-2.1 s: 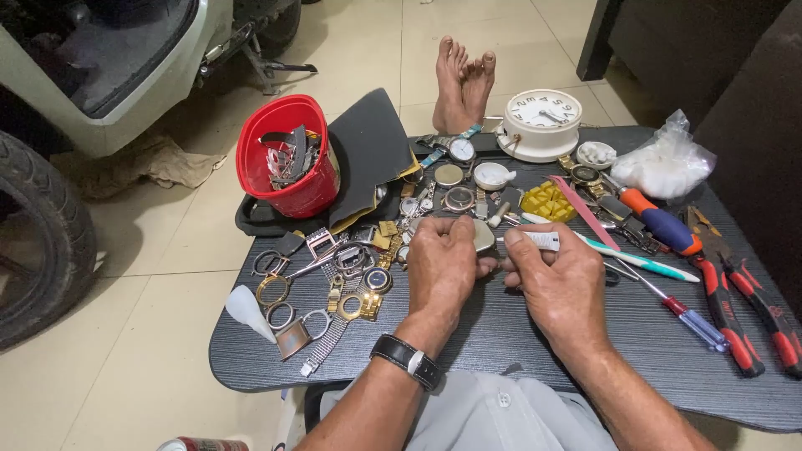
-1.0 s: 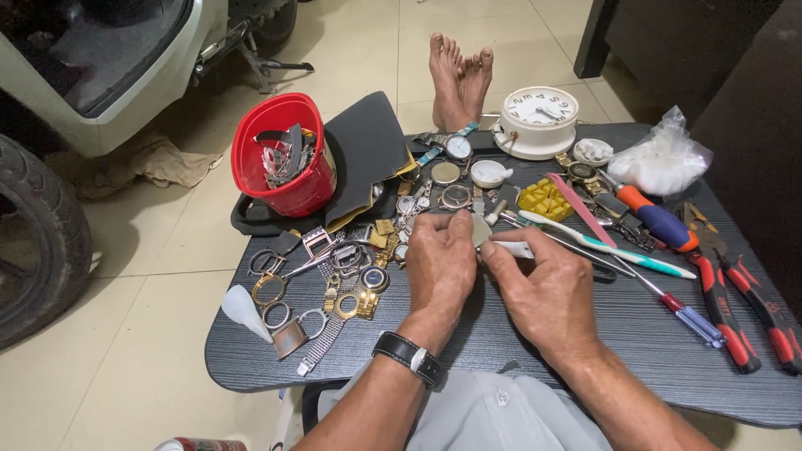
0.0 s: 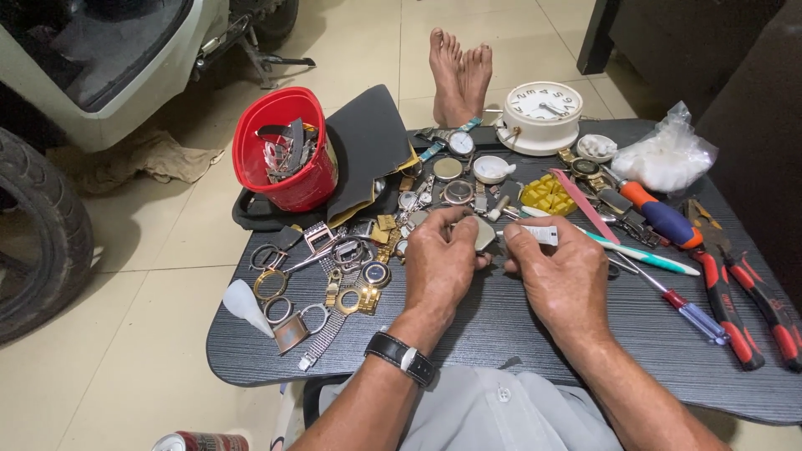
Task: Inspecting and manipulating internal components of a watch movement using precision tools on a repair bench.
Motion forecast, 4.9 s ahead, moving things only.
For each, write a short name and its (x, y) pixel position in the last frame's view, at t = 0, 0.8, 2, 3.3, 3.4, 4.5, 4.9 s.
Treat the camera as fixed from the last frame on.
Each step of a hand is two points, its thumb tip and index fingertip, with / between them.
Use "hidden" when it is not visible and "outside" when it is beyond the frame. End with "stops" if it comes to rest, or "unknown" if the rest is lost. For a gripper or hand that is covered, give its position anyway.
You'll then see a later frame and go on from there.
silver watch case: (479, 233) (475, 229) (474, 225) (496, 246) (500, 247) (495, 241) (493, 242)
small white glue tube: (536, 234) (527, 239) (533, 237) (554, 231) (549, 232) (558, 233) (556, 234)
left hand: (470, 224)/(468, 215) (461, 221)/(459, 212) (465, 217)/(456, 210) (504, 246)/(495, 226) (510, 254)/(511, 231) (500, 246)/(501, 225) (489, 235)/(483, 218)
right hand: (510, 232)/(511, 228) (500, 237)/(501, 234) (508, 234)/(511, 232) (527, 226)/(529, 227) (519, 229)/(521, 229) (527, 229)/(529, 229) (528, 228)/(529, 228)

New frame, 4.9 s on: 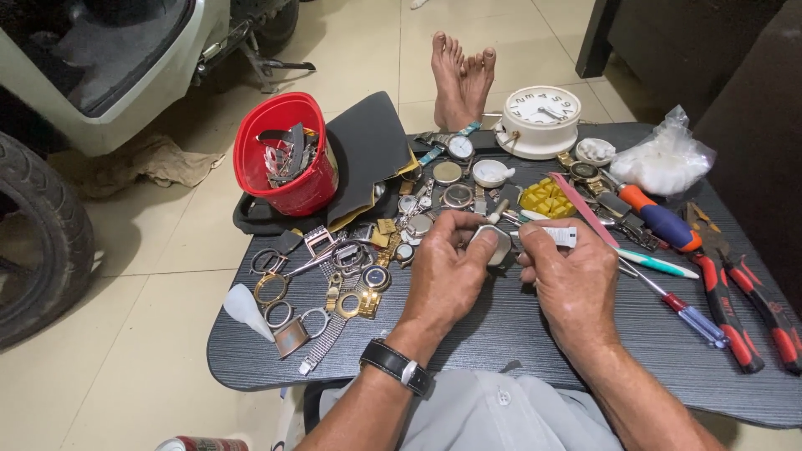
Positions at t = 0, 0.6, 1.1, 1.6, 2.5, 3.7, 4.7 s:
silver watch case: (493, 244) (485, 238) (481, 232) stops
small white glue tube: (555, 237) (548, 236) (538, 238) (541, 237) (534, 242) (529, 240) (515, 246)
left hand: (489, 238)/(482, 220) (479, 230)/(474, 219) (466, 218)/(460, 217) (474, 227)/(466, 213) (468, 221)/(464, 226) (467, 223)/(467, 221) (469, 223)/(459, 221)
right hand: (527, 231)/(528, 230) (519, 234)/(523, 232) (511, 238)/(513, 236) (513, 234)/(516, 234) (505, 242)/(507, 240) (503, 239)/(503, 239) (484, 248)/(489, 244)

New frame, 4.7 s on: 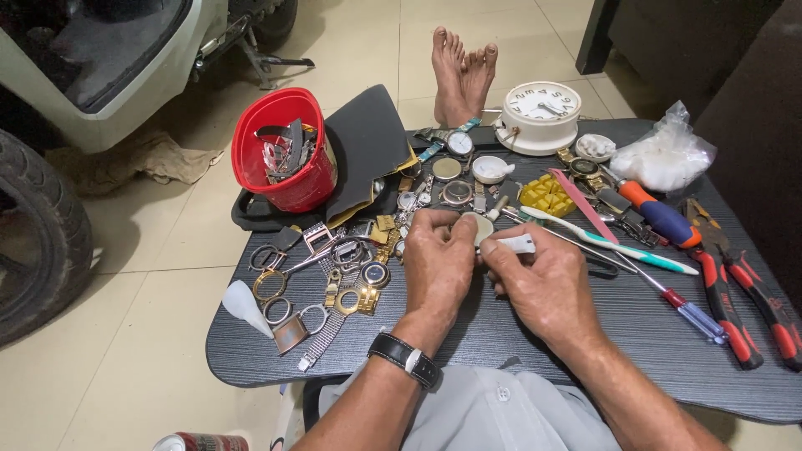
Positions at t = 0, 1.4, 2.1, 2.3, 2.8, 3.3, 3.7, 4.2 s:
small white glue tube: (514, 244) (537, 234) (516, 241) (534, 234) (531, 236) (552, 229) (544, 226) (564, 224)
left hand: (467, 222)/(457, 219) (466, 227)/(466, 215) (468, 221)/(464, 217) (466, 221)/(464, 218) (464, 221)/(457, 217) (471, 223)/(475, 212) (479, 239)/(479, 206) (495, 255)/(475, 217)
right hand: (482, 246)/(488, 243) (509, 228)/(513, 228) (488, 238)/(492, 234) (505, 230)/(510, 226) (505, 232)/(507, 233) (525, 219)/(525, 221) (558, 212)/(541, 218) (570, 229)/(571, 222)

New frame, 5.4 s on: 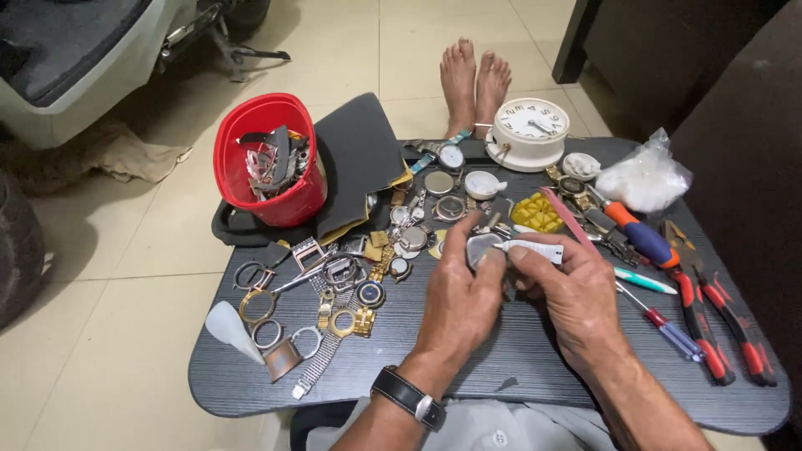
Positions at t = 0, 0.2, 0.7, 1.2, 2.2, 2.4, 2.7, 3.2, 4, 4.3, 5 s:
small white glue tube: (538, 252) (542, 256) (538, 260) (552, 252) (552, 251) (550, 253) (551, 251) (551, 252) (553, 252) (554, 251) (561, 251)
left hand: (493, 258)/(476, 212) (494, 253)/(472, 219) (494, 249)/(478, 216) (492, 245)/(489, 233) (486, 242)/(484, 231) (483, 242)/(481, 232) (484, 239)/(482, 226) (483, 240)/(475, 230) (485, 243)/(476, 232) (487, 244)/(483, 230) (494, 247)/(493, 227)
right hand: (511, 255)/(517, 238) (515, 250)/(516, 248) (511, 260)/(518, 247) (520, 248)/(520, 244) (521, 248)/(520, 246) (518, 251)/(518, 250) (520, 250)/(519, 248) (521, 251)/(520, 248) (521, 247)/(522, 248) (520, 246)/(521, 247) (532, 241)/(532, 242)

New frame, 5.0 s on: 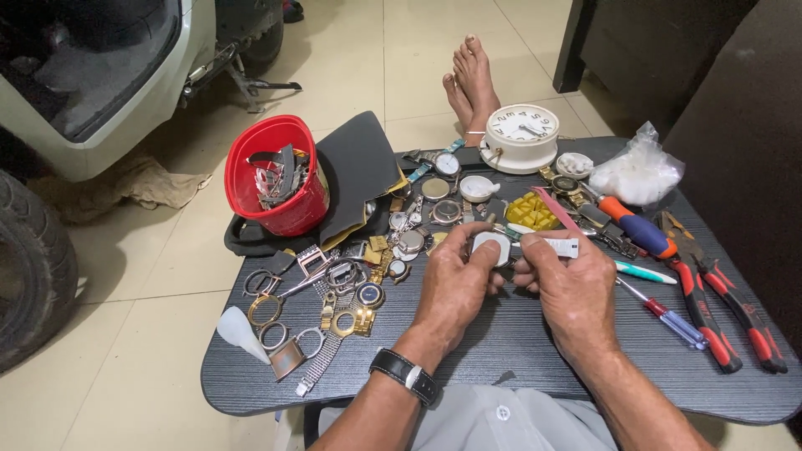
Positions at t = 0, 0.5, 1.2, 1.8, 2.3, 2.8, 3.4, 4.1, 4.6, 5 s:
silver watch case: (491, 249) (489, 248) (486, 247) (490, 248) (477, 239) (485, 252) (492, 253) (504, 253) (512, 172) (514, 187)
small white glue tube: (558, 248) (553, 248) (550, 248) (567, 246) (576, 260) (576, 242) stops
left hand: (492, 245)/(490, 227) (486, 244)/(483, 225) (484, 243)/(474, 227) (485, 243)/(481, 228) (489, 254)/(488, 231) (500, 271)/(494, 235) (500, 278)/(492, 229) (486, 236)/(492, 229) (501, 254)/(508, 256) (495, 248)/(504, 248)
right hand: (529, 239)/(529, 240) (523, 243)/(524, 242) (519, 244)/(520, 243) (539, 237)/(541, 235) (545, 262)/(561, 235) (578, 259)/(590, 236) (510, 255)/(512, 255) (521, 243)/(513, 245) (521, 158)/(532, 162) (536, 155)/(534, 160)

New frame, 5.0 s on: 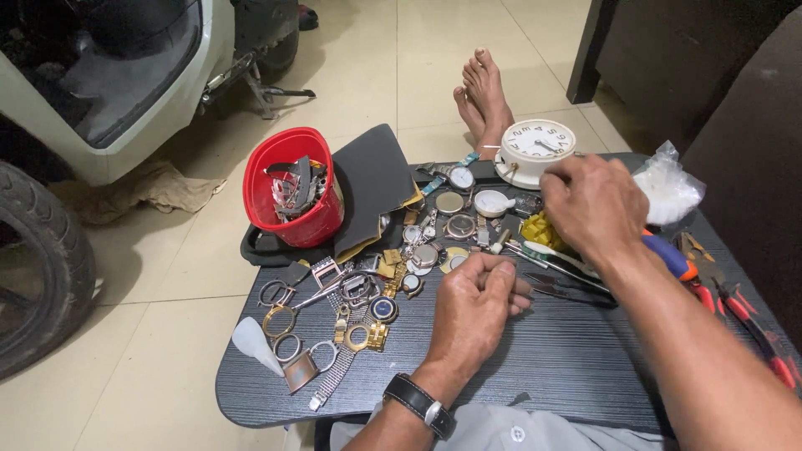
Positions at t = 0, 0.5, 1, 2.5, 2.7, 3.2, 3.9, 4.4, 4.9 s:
black tweezers: (566, 292) (566, 292) (569, 301) (553, 328) (551, 323) (595, 295) (586, 299) stops
left hand: (510, 271)/(520, 271) (494, 266)/(501, 263) (482, 269)/(489, 266) (530, 291)/(522, 302) (521, 285)/(516, 295) (499, 257)/(502, 254) (484, 246)/(486, 232) (471, 256)/(476, 240) (493, 273)/(497, 259)
right hand: (553, 177)/(551, 180) (581, 277)/(588, 272) (570, 306)/(587, 292) (532, 324)/(531, 294) (535, 319)/(535, 289) (567, 274)/(605, 263) (557, 285)/(580, 278) (551, 292)/(576, 276) (561, 293)/(587, 284)

